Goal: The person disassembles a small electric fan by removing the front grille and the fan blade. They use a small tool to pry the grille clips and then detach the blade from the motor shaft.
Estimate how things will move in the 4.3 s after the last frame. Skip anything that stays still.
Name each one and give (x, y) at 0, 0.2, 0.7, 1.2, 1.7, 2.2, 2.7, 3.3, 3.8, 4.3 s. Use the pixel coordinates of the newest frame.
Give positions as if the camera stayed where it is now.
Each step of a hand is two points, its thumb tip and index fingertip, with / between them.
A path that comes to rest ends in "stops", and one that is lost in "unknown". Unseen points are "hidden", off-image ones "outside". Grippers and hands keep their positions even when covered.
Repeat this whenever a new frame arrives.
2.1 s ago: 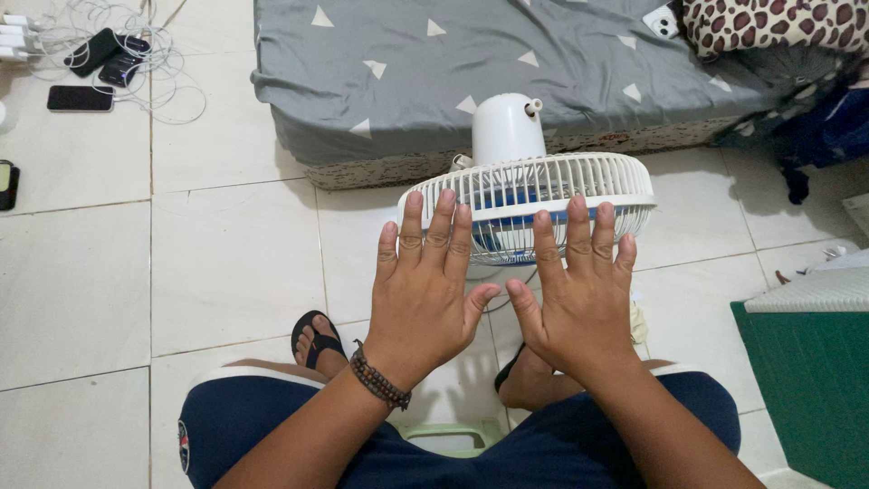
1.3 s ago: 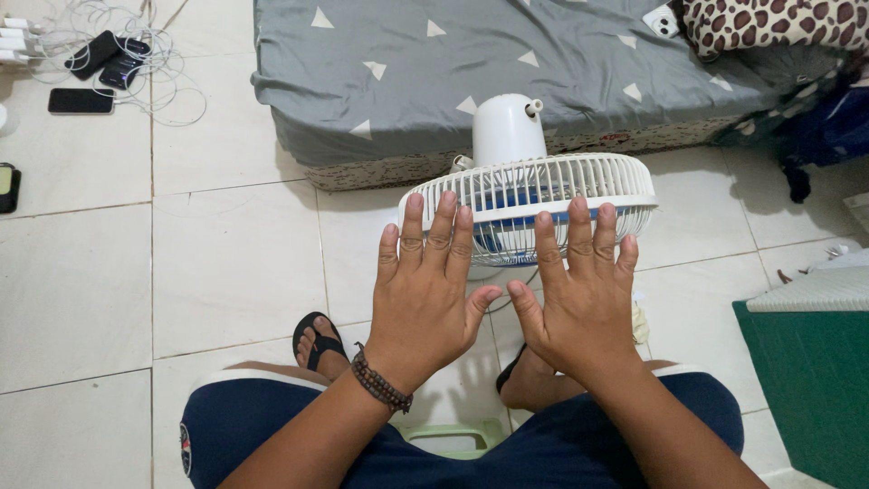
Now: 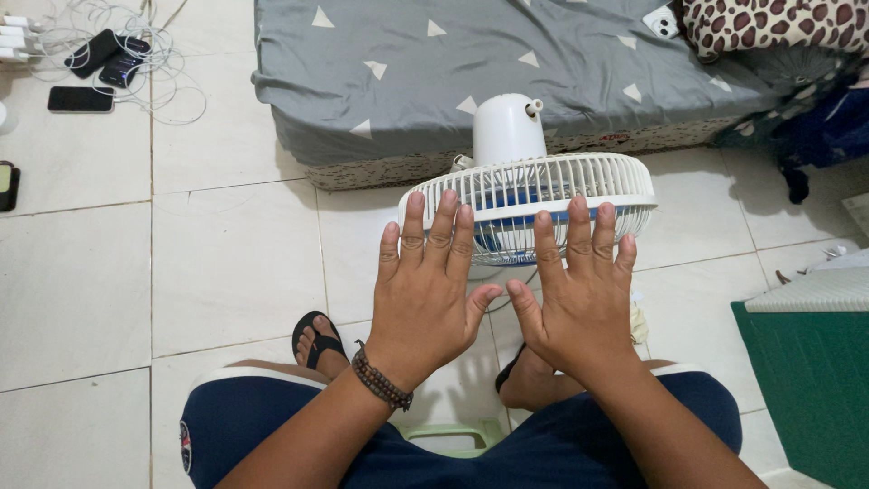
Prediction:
white electric fan with blue blades: (524, 197) (524, 197) (524, 197) (524, 197) (526, 213) (525, 215) (531, 217) (470, 207) (377, 199) (367, 195)
left hand: (497, 284)/(461, 208) (497, 284)/(461, 208) (497, 284)/(464, 207) (497, 291)/(476, 178) (489, 301)/(482, 173) (483, 296)/(472, 179) (484, 300)/(469, 187) (428, 304)/(396, 177) (345, 305)/(275, 181) (344, 303)/(266, 185)
right hand: (512, 282)/(544, 214) (512, 282)/(544, 214) (512, 283)/(543, 215) (534, 279)/(593, 191) (576, 283)/(628, 166) (583, 284)/(618, 175) (586, 286)/(625, 174) (540, 280)/(564, 155) (452, 259)/(444, 136) (438, 247)/(418, 124)

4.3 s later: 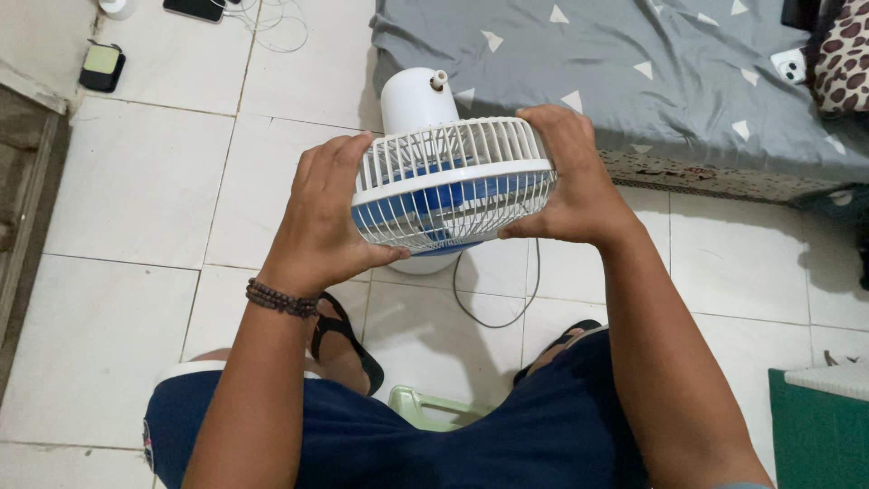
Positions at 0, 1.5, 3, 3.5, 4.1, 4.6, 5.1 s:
white electric fan with blue blades: (444, 174) (431, 192) (431, 192) (431, 192) (431, 192) (423, 177) (422, 166)
small purple-handled screwdriver: hidden hidden (592, 380) (636, 349) (743, 275) (628, 239) (480, 193)
left hand: (406, 263)/(373, 137) (482, 234)/(478, 170) (574, 206)/(544, 166) (566, 210)/(557, 164) (463, 220)/(475, 161) (431, 197)/(426, 149) (430, 187)/(431, 148)
right hand: (502, 235)/(517, 115) (492, 228)/(509, 159) (601, 374)/(609, 385) (594, 396)/(601, 398) (759, 303)/(745, 278) (501, 228)/(494, 200) (498, 221)/(478, 183)

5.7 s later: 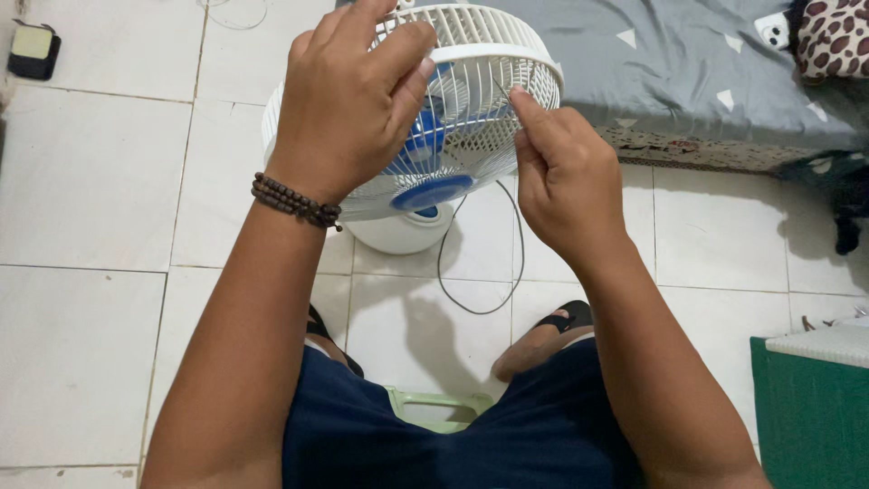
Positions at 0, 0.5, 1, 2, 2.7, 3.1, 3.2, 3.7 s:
white electric fan with blue blades: (424, 122) (431, 122) (427, 116) (452, 112) (434, 119) (428, 116) (429, 115) (439, 118)
small purple-handled screwdriver: (509, 98) (576, 136) (549, 132) (571, 133) (559, 136) (508, 124) (500, 122) (528, 150)
left hand: (420, 72)/(425, 50) (432, 66)/(439, 34) (444, 76)/(446, 43) (419, 135)/(424, 62) (392, 118)/(389, 73) (396, 120)/(389, 71) (397, 118)/(391, 71) (442, 108)/(429, 51)
right hand: (521, 135)/(512, 96) (561, 134)/(561, 100) (503, 137)/(538, 115) (502, 145)/(563, 82) (492, 147)/(547, 92) (491, 137)/(501, 98) (494, 132)/(498, 95) (489, 128)/(504, 117)

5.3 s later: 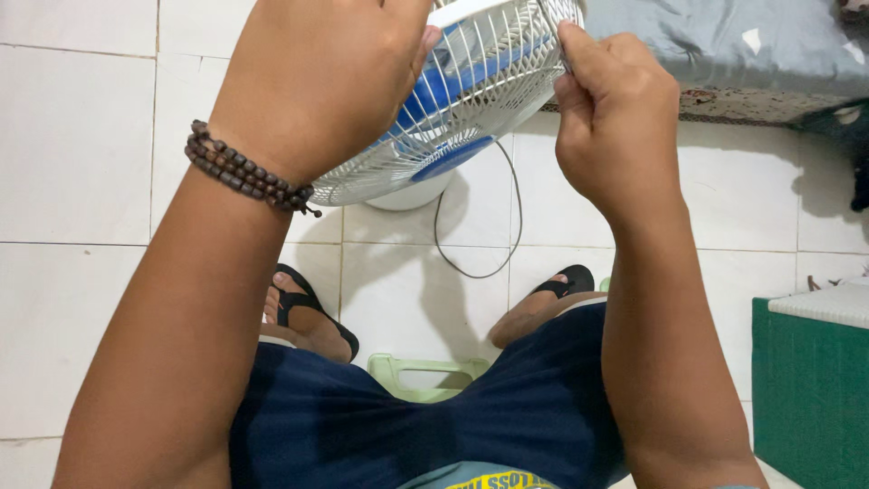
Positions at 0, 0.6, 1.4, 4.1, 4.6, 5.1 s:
white electric fan with blue blades: (437, 84) (443, 67) (419, 84) hidden (418, 99) (400, 87)
small purple-handled screwdriver: (561, 49) (557, 59) hidden (550, 25) (556, 24) (581, 30)
left hand: (437, 35)/(414, 5) (427, 59)/outside (500, 52)/outside unknown
right hand: (568, 80)/(559, 36) (552, 90)/(550, 40) (531, 117)/(525, 57) (559, 75)/(545, 26) (592, 68)/(564, 14) (648, 48)/(591, 27)

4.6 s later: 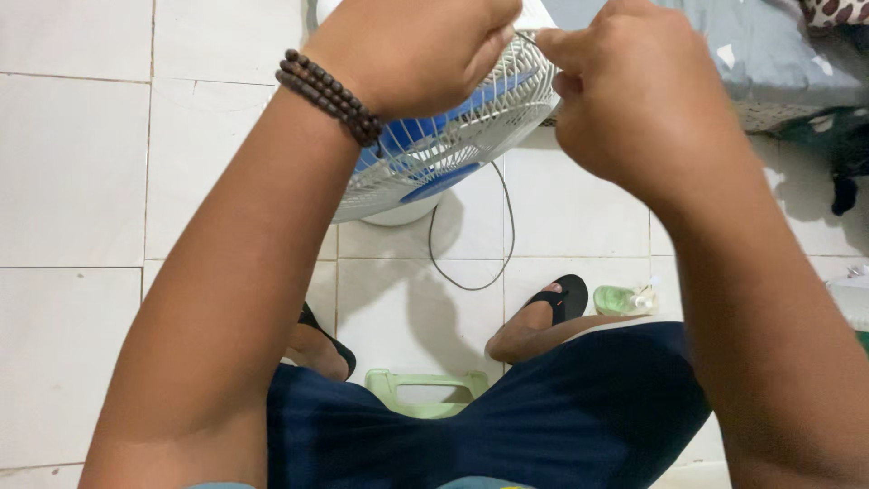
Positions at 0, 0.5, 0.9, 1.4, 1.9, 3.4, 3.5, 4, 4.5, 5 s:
white electric fan with blue blades: (421, 106) (406, 95) (399, 91) (391, 92) stops
small purple-handled screwdriver: (538, 43) (558, 49) (523, 54) outside (512, 91) (517, 93) (551, 69) (584, 167) (574, 159) (574, 145)
left hand: (507, 32)/(486, 33) (503, 71)/(500, 39) (498, 102)/(503, 39) (476, 130)/(493, 69) (457, 145)/(461, 84) (418, 108)/(441, 64) (418, 108)/(441, 64) (434, 101)/(434, 53) (433, 102)/(438, 56) (437, 98)/(456, 45)
right hand: (568, 79)/(544, 36) (613, 63)/(566, 47) (591, 32)/(555, 28) (571, 49)/(523, 63) (531, 85)/(507, 86) (523, 83)/(545, 87) (555, 69)/(570, 81) (542, 161)/(554, 143) (530, 137)/(533, 133) (536, 130)/(538, 136)

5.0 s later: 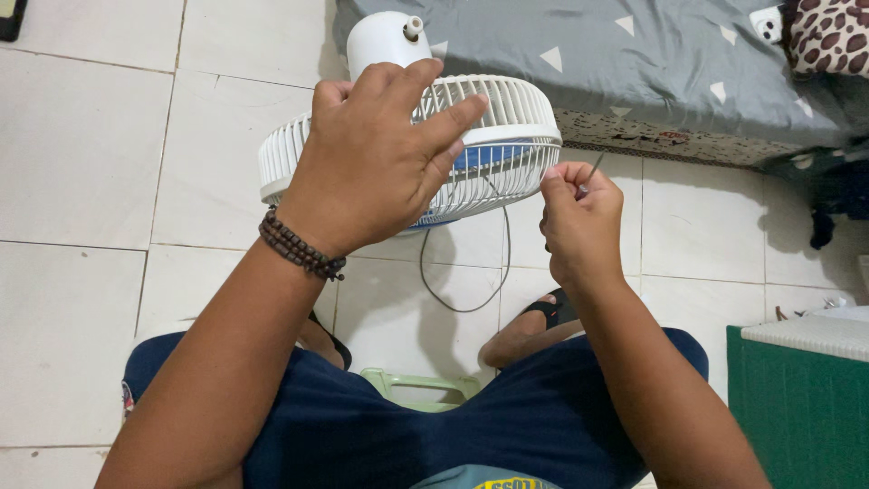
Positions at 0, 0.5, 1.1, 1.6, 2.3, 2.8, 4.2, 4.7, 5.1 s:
small purple-handled screwdriver: (582, 190) (583, 187) (587, 178) (578, 179) (582, 162) (548, 168) (543, 158) (574, 196) (549, 206)
left hand: (457, 150)/(479, 102) (451, 163)/(487, 139) (458, 144)/(448, 88) (459, 141)/(449, 92) (457, 143)/(447, 95) stops
right hand: (547, 173)/(548, 178) (548, 172)/(547, 179) (549, 172)/(555, 169) (557, 177)/(551, 153) (591, 181)/(578, 141) (560, 191)/(551, 161) (550, 188)/(547, 153) (567, 192)/(563, 172) (540, 199)/(537, 173)

